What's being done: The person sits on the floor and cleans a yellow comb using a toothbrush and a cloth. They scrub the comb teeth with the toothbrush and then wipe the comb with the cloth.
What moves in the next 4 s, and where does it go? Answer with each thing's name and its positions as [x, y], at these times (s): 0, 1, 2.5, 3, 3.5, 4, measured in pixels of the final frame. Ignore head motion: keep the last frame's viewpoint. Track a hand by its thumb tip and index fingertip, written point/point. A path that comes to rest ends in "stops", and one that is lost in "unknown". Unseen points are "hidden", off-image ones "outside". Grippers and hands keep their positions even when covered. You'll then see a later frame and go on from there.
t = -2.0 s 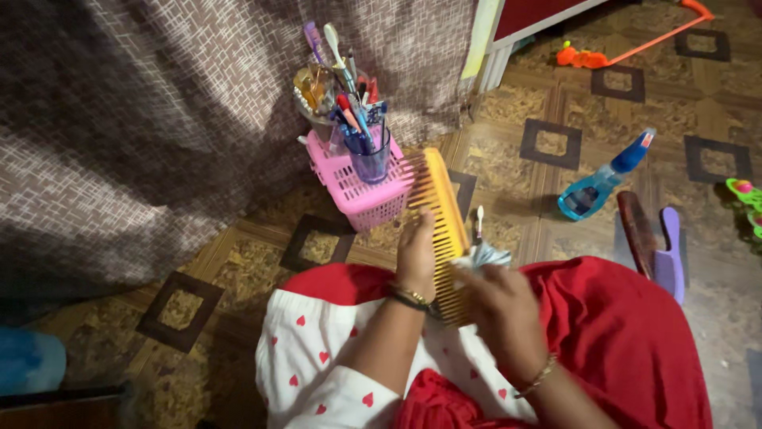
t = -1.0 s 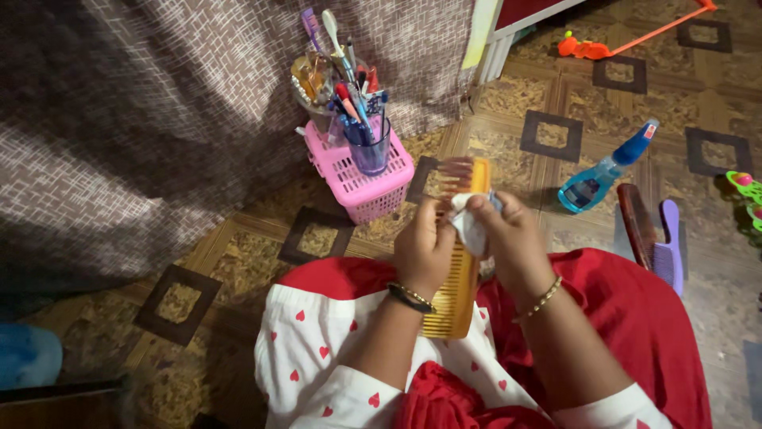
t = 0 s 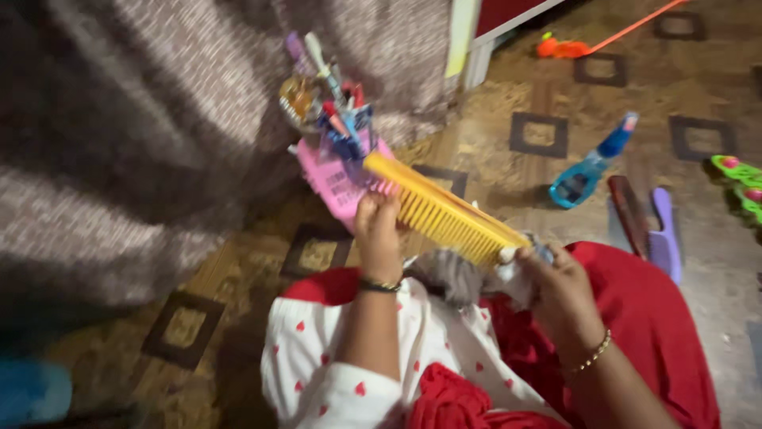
yellow wide-tooth comb: [445, 218] hidden [476, 181] [495, 181] [510, 198] [507, 201]
white and grey patterned cloth: [494, 275] [509, 202] [555, 280] [543, 250] [496, 213] [480, 225]
left hand: [396, 200]/[398, 199] [442, 216]/[456, 218] [437, 202]/[443, 186] [444, 214]/[465, 199] [430, 206]/[470, 207] [434, 208]/[474, 208]
right hand: [525, 253]/[518, 243] [464, 276]/[451, 254] [611, 262]/[639, 261] [584, 236]/[592, 239] [463, 260]/[464, 230] [461, 256]/[454, 241]

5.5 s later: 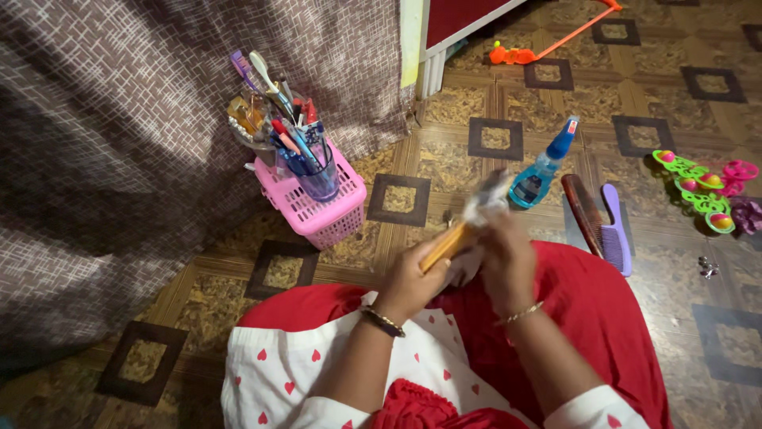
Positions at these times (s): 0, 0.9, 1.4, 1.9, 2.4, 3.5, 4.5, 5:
yellow wide-tooth comb: [457, 237] [453, 251] [397, 233] [385, 242] [414, 252] [375, 230] [406, 293] [413, 303]
white and grey patterned cloth: [485, 209] [463, 241] [445, 253] [443, 276] [414, 225] [389, 243] [382, 181] [396, 200]
left hand: [445, 261]/[449, 237] [438, 262]/[443, 245] [371, 218]/[379, 217] [343, 217]/[373, 195] [368, 230]/[418, 208] [348, 218]/[376, 194] [355, 237]/[405, 206] [364, 234]/[404, 199]
right hand: [491, 215]/[485, 204] [464, 252]/[455, 229] [451, 255]/[452, 240] [465, 300]/[453, 275] [389, 285]/[387, 233] [384, 308]/[378, 257] [372, 234]/[378, 183] [387, 253]/[395, 197]

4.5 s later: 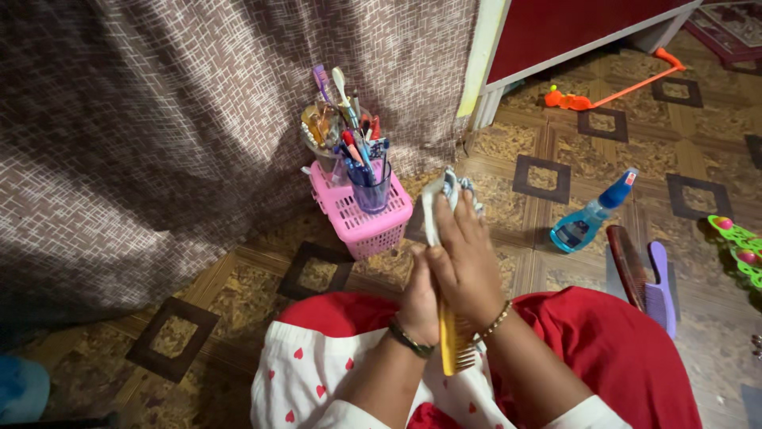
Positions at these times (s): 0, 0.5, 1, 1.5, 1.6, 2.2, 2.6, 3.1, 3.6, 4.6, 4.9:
yellow wide-tooth comb: [454, 312] [461, 323] [442, 263] [460, 286] [461, 289] [437, 262] [422, 254] [443, 259] [453, 260] [468, 284] [441, 262]
white and grey patterned cloth: [448, 200] [458, 220] [448, 270] [484, 233] [486, 252] [491, 281] [442, 289] [487, 247] [501, 246] [496, 254] [527, 273]
left hand: [412, 249]/[463, 227] [424, 248]/[465, 221] [401, 234]/[443, 217] [455, 252]/[458, 243] [456, 255]/[460, 249] [426, 227]/[431, 226] [399, 219]/[410, 223] [427, 227]/[429, 225] [437, 226]/[430, 203] [464, 244]/[471, 234] [418, 219]/[430, 200]
right hand: [431, 249]/[442, 201] [442, 269]/[457, 217] [441, 309]/[439, 272] [479, 237]/[468, 227] [477, 260]/[464, 254] [495, 273]/[501, 272] [435, 336]/[428, 318] [498, 250]/[493, 238] [514, 236]/[507, 224] [484, 259]/[492, 233] [549, 242]/[543, 232]

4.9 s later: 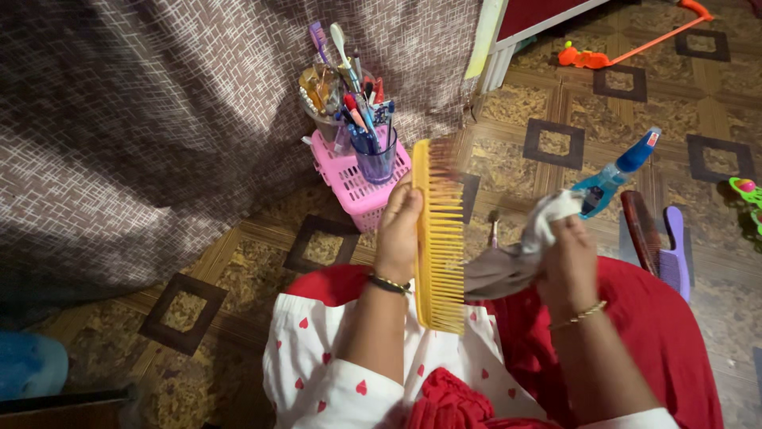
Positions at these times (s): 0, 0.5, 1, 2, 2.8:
yellow wide-tooth comb: [439, 236] [453, 268] [458, 252] [444, 277] [448, 275]
white and grey patterned cloth: [530, 244] [478, 267] [496, 216] [459, 225] [468, 217]
left hand: [415, 192]/[428, 172] [442, 211]/[473, 196] [445, 212]/[448, 218] [428, 212]/[442, 219] [429, 210]/[442, 219]
right hand: [552, 212]/[546, 202] [463, 226]/[453, 236] [477, 224]/[480, 220] [441, 250]/[442, 213] [442, 243]/[448, 195]

